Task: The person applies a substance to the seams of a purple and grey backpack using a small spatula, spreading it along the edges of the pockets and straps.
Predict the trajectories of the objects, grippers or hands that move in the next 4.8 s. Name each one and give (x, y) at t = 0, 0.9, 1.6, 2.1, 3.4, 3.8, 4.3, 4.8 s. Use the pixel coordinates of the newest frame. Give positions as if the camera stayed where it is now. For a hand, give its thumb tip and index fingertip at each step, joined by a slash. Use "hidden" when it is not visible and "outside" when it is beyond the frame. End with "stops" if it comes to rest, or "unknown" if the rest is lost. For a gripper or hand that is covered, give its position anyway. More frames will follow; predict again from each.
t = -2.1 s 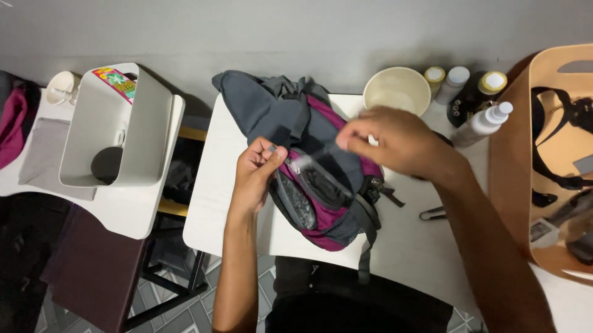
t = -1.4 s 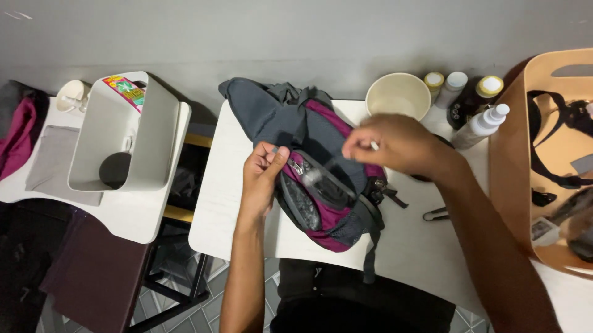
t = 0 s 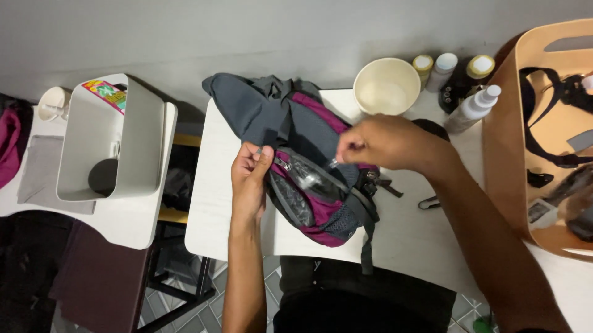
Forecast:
purple and grey backpack: (302, 153) (302, 152) (302, 152) (303, 153) (303, 151) (302, 151) (292, 147) (285, 145)
small clear toothbrush: (335, 162) (322, 157) (342, 177) (332, 179) (334, 173) (330, 169) (342, 199) (340, 222)
left hand: (266, 147)/(263, 157) (266, 147)/(263, 155) (272, 144)/(266, 154) (276, 146)/(266, 156) (292, 153)/(282, 140) (287, 153)/(278, 140) (292, 157)/(278, 137) (297, 168)/(275, 147)
right hand: (341, 159)/(347, 166) (331, 153)/(337, 159) (345, 169)/(358, 174) (337, 174)/(354, 178) (336, 168)/(350, 171) (337, 167)/(350, 172) (358, 219)/(347, 192) (344, 252)/(339, 217)

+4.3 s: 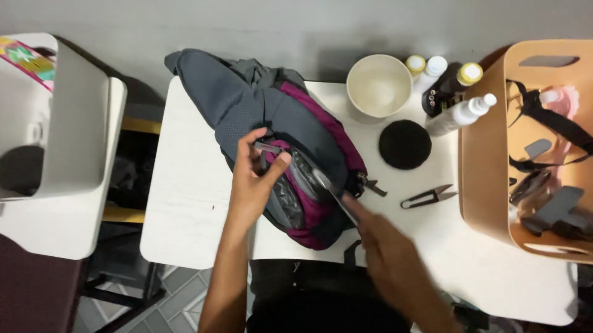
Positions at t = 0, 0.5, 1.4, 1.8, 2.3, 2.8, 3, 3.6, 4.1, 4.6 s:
purple and grey backpack: (285, 144) (274, 141) (287, 147) (288, 149) (286, 147) (285, 147) (286, 149) stops
small clear toothbrush: (342, 204) (329, 224) (318, 216) (344, 230) (319, 233) (332, 226) (345, 228) (342, 233) (345, 227) (347, 233)
left hand: (286, 156)/(268, 132) (289, 168)/(261, 143) (287, 176)/(253, 151) (287, 180)/(251, 154) (283, 179)/(247, 154) (283, 177)/(248, 154) (282, 179)/(248, 154) (280, 181)/(248, 157) (276, 177)/(248, 156) (276, 178)/(250, 158)
right hand: (362, 226)/(346, 196) (334, 256)/(328, 219) (323, 241)/(321, 221) (348, 249)/(349, 231) (322, 256)/(321, 242) (335, 247)/(330, 235) (348, 242)/(348, 241) (349, 257)/(345, 236) (348, 250)/(348, 230) (349, 256)/(349, 236)

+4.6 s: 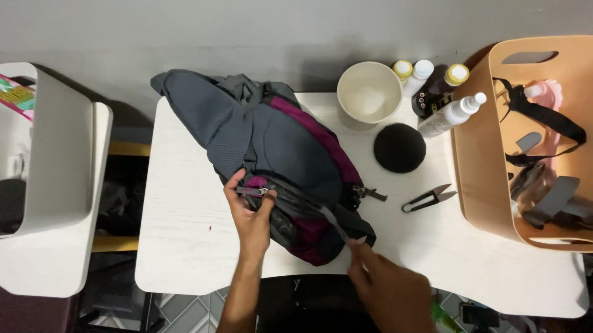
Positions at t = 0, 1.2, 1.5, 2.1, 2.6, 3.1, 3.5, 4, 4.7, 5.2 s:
small clear toothbrush: (348, 240) (353, 243) (303, 211) (321, 220) (317, 218) (308, 221) (315, 229) (319, 225) (377, 107) (376, 153)
left hand: (272, 190)/(243, 172) (273, 192)/(243, 171) (272, 193)/(243, 172) (274, 194)/(243, 173) (263, 178)/(244, 165) (266, 185)/(241, 167) (264, 184)/(237, 167) (262, 185)/(234, 166) (270, 193)/(243, 175) (264, 190)/(263, 185)
right hand: (353, 265)/(351, 243) (357, 266)/(355, 245) (307, 230)/(303, 215) (328, 249)/(322, 224) (324, 240)/(321, 223) (315, 238)/(310, 222) (320, 246)/(316, 231) (321, 241)/(333, 245) (384, 107)/(389, 111) (375, 149)/(378, 153)

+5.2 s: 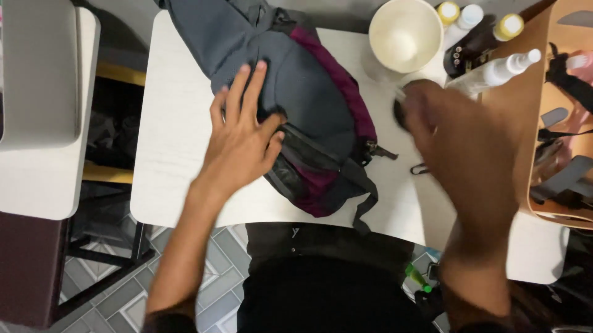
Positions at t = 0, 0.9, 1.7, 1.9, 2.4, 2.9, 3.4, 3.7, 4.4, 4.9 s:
purple and grey backpack: (283, 100) (297, 104) (298, 104) (300, 105) (297, 105) (297, 105) (292, 105) (294, 104) (289, 104) (280, 101)
small clear toothbrush: (408, 104) (326, 184) (360, 198) (364, 202) (342, 195) (354, 199) (342, 193) (349, 192) (390, 176) (402, 179)
left hand: (277, 132)/(277, 126) (278, 140)/(264, 146) (266, 151)/(262, 152) (272, 151)/(264, 152) (271, 149)/(264, 151) (272, 151)/(258, 150) (260, 150)/(253, 152) (261, 143)/(251, 149) (310, 159)/(300, 152) (333, 201)/(348, 183)
right hand: (409, 99)/(409, 105) (335, 199)/(331, 190) (369, 214)/(361, 198) (362, 217)/(358, 200) (351, 215)/(345, 197) (356, 216)/(352, 201) (345, 211)/(342, 195) (354, 201)/(351, 197) (403, 193)/(389, 174) (418, 184)/(402, 175)

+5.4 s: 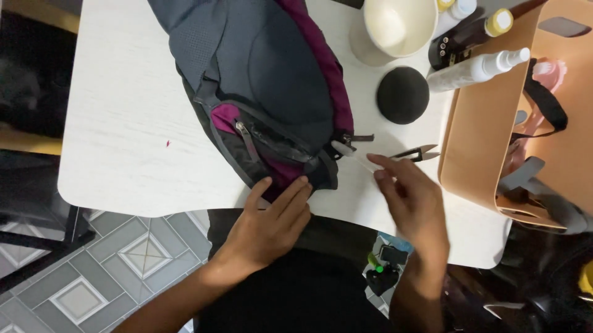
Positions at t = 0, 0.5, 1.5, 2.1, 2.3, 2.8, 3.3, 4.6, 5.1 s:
purple and grey backpack: (259, 76) (259, 79) (252, 66) (253, 68) (255, 67) (257, 68) (260, 67) (263, 63) (264, 58)
small clear toothbrush: (371, 165) (337, 179) (334, 182) (356, 190) (341, 176) (344, 176) (437, 32) (336, 178) (326, 166)
left hand: (304, 209)/(305, 206) (308, 180)/(312, 165) (298, 184)/(306, 158) (289, 187)/(304, 169) (286, 171)/(298, 172) (298, 174)/(304, 178) (288, 145)/(279, 161) (284, 141)/(275, 147) (282, 130)/(281, 136)
right hand: (378, 174)/(370, 158) (343, 195)/(337, 174) (346, 211)/(338, 181) (374, 224)/(361, 189) (361, 208)/(346, 174) (358, 199)/(346, 171) (448, 52)/(451, 71) (340, 200)/(340, 184) (328, 177)/(329, 178)

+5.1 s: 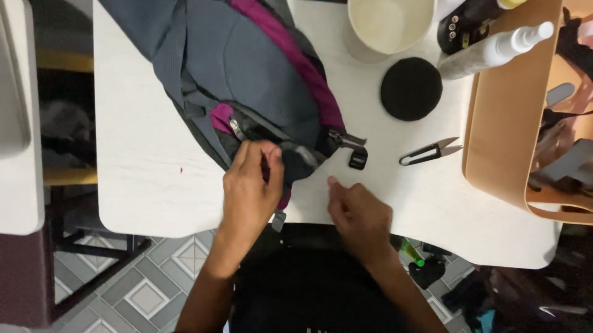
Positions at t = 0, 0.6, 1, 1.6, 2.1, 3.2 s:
purple and grey backpack: (248, 83) (249, 83) (254, 91) (268, 92) (246, 86) (247, 89)
small clear toothbrush: (329, 178) (343, 183) (338, 185) (408, 198) (382, 203) (378, 197)
left hand: (276, 149)/(276, 155) (266, 151)/(267, 152) (261, 147)/(264, 150) (339, 189)/(330, 176) (351, 187)/(341, 178) (345, 186)/(341, 177)
right hand: (332, 188)/(333, 189) (344, 192)/(345, 201) (339, 198)/(340, 205) (408, 212)/(409, 207) (385, 220)/(384, 203) (382, 214)/(382, 200)

